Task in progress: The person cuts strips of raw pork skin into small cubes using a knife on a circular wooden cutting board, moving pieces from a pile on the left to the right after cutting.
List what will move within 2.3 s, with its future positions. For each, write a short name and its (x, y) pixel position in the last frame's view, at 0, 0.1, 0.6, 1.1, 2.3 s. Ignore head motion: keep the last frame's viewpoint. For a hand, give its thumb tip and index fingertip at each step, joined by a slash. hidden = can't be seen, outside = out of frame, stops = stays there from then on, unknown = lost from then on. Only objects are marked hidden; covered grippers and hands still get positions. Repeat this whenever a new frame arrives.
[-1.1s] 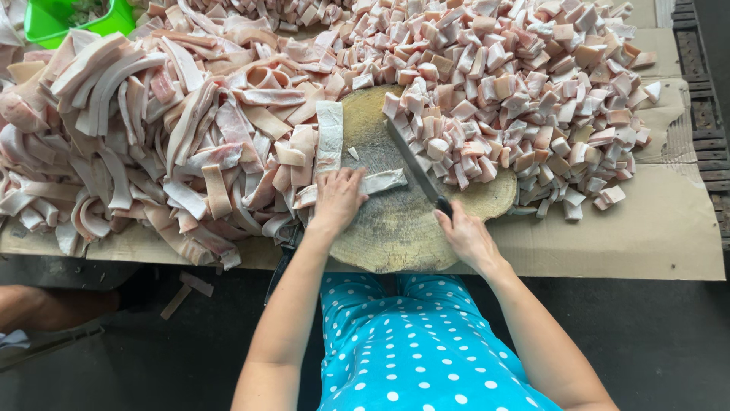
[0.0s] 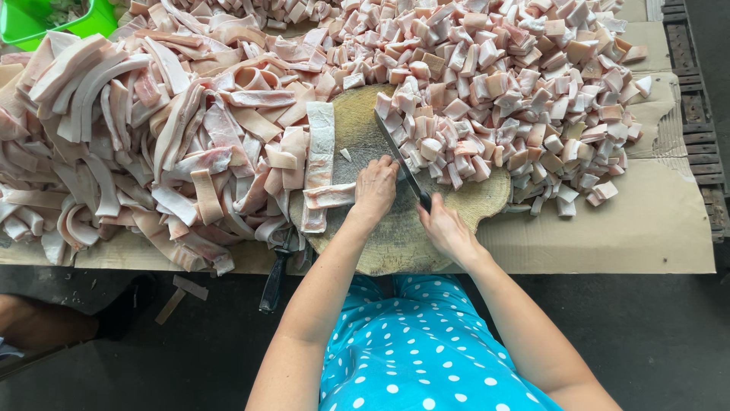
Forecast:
black-handled kitchen knife: (404, 163) (393, 144) (411, 176) (428, 177) (399, 169)
strip of raw pork skin: (355, 192) (357, 191) (350, 192) (365, 180) (373, 182)
left hand: (391, 176)/(396, 168) (391, 176)/(397, 168) (387, 179)/(386, 156) (391, 180)/(388, 159) (374, 196)/(370, 164)
right hand: (420, 207)/(434, 203) (412, 192)/(424, 189) (427, 219)/(441, 217) (444, 225)/(461, 226) (415, 207)/(432, 202)

